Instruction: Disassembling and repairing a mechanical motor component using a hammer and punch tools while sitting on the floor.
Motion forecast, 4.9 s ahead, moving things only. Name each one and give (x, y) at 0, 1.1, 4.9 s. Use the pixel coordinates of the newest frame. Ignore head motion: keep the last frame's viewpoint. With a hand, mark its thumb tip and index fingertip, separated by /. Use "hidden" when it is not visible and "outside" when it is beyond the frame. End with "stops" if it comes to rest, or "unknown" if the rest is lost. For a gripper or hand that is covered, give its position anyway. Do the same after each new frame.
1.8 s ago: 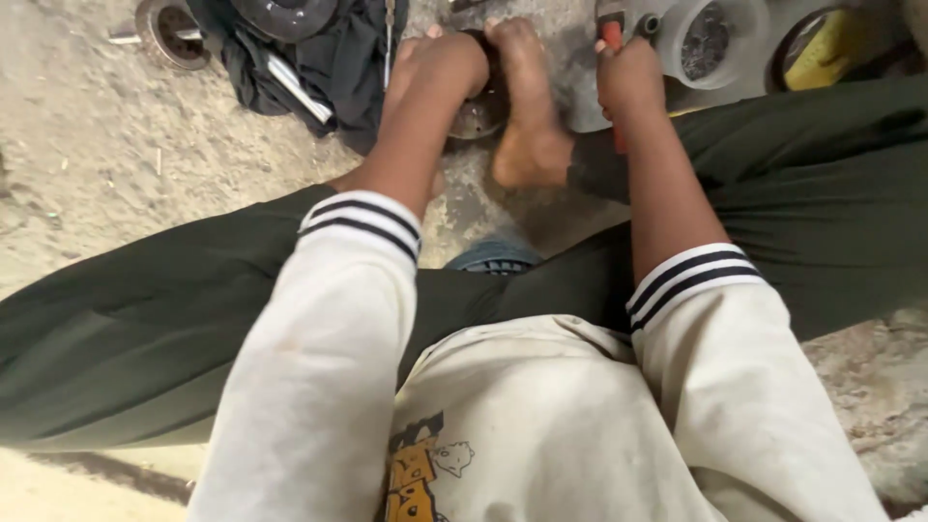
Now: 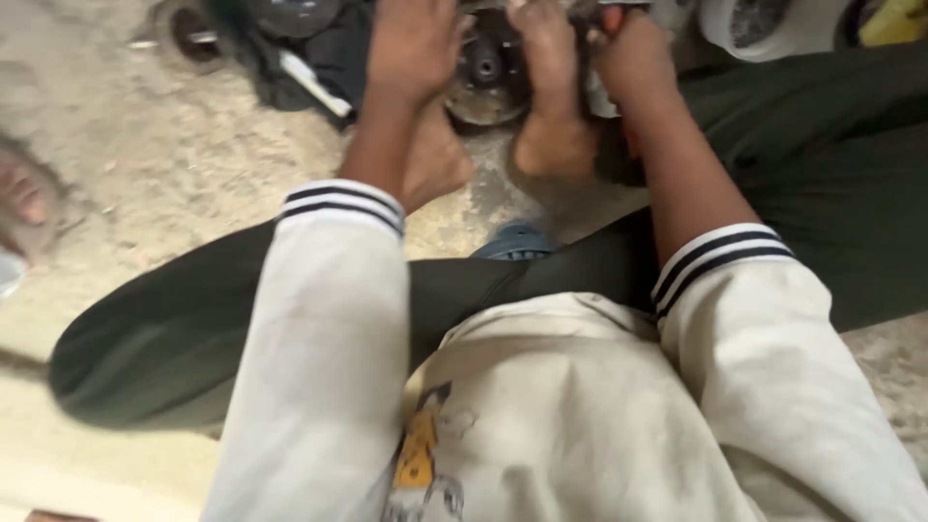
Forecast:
red-handled hammer: (615, 29) outside outside
right hand: (589, 41)/(612, 37) (568, 137)/(581, 108) outside

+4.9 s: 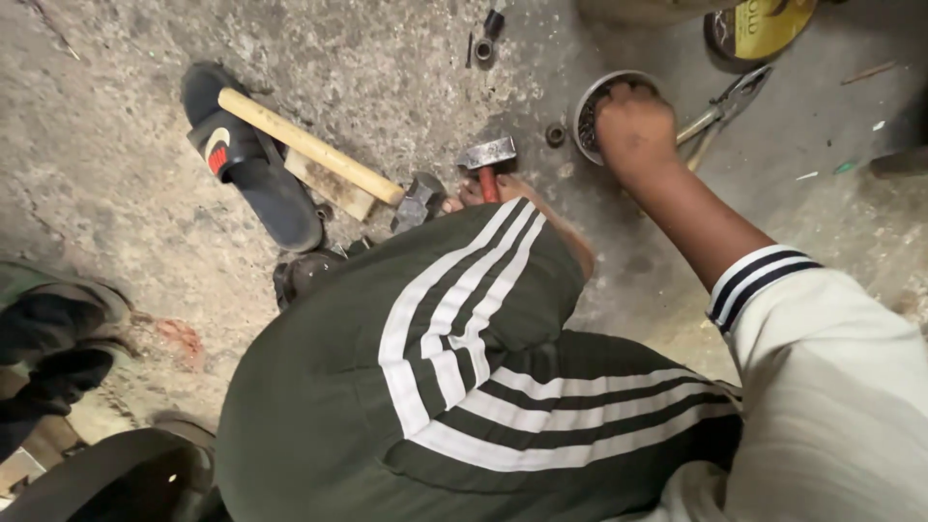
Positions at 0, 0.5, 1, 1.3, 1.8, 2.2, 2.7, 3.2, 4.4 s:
right hand: (614, 118)/(614, 115) (613, 126)/(614, 123) (494, 291)/(465, 260) unknown

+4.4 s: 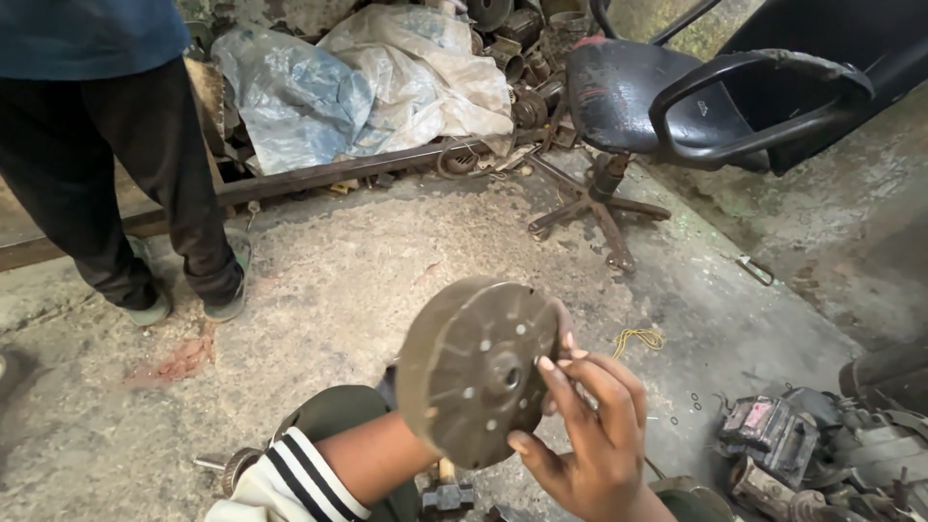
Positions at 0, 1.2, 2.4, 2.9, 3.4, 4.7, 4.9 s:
round metal motor cover: (481, 373) (588, 406) (522, 470) stops
wooden-handled sledgehammer: (447, 476) (447, 476) (464, 419) (473, 415) (476, 425) (497, 421) (497, 421)
left hand: (538, 309)/(568, 341) (575, 348)/(559, 352) (466, 496)/(462, 482) (471, 498)/(467, 480) (471, 509)/(469, 494) (496, 501)/(498, 448) unknown
right hand: (513, 425)/(550, 366) (629, 391)/(604, 354) (625, 452)/(637, 431) (625, 499)/(626, 452) outside/(623, 481) outside/(620, 497) outside

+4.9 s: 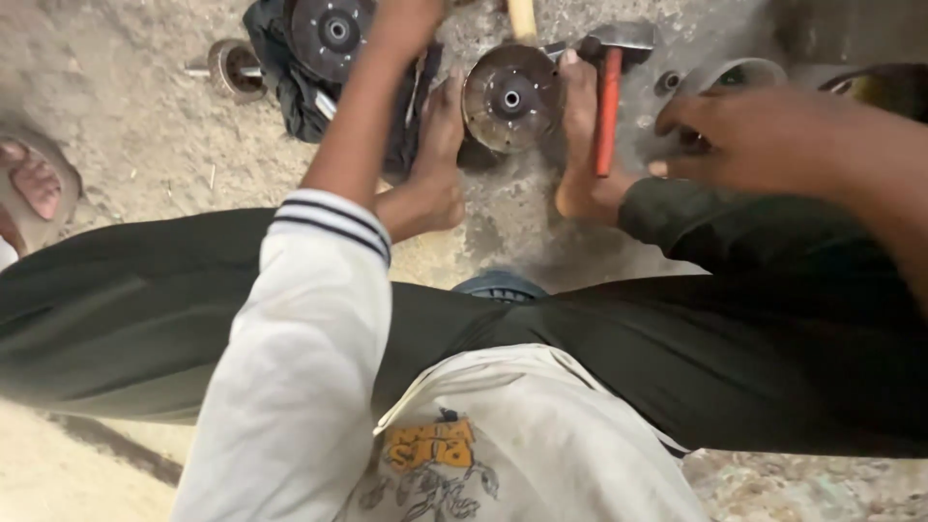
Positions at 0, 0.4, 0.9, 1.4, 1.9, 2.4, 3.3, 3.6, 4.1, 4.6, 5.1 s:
red-handled hammer: (609, 90) (609, 90) (625, 56) (624, 61) (652, 93) (590, 108) (518, 204) (498, 208) (548, 161) (531, 228) (515, 151)
round metal motor cover: (512, 99) (512, 99) (512, 99) (516, 66) (504, 68) (491, 52) (493, 40) (499, 48) (502, 67) (497, 69) (496, 71)
steel punch: hidden hidden (423, 29) (480, 69) (469, 79) (476, 89) (482, 109) (492, 104) (488, 107) (502, 99) (477, 84)
right hand: (668, 172)/(673, 129) (606, 106)/(624, 98) (604, 64)/(625, 63) (609, 48)/(613, 74) (650, 121)/(639, 130) (604, 161)/(601, 166) (530, 258)/(531, 222) (500, 269)/(508, 222) (545, 195)/(559, 179) (533, 232)/(540, 211) (528, 196)/(544, 175)

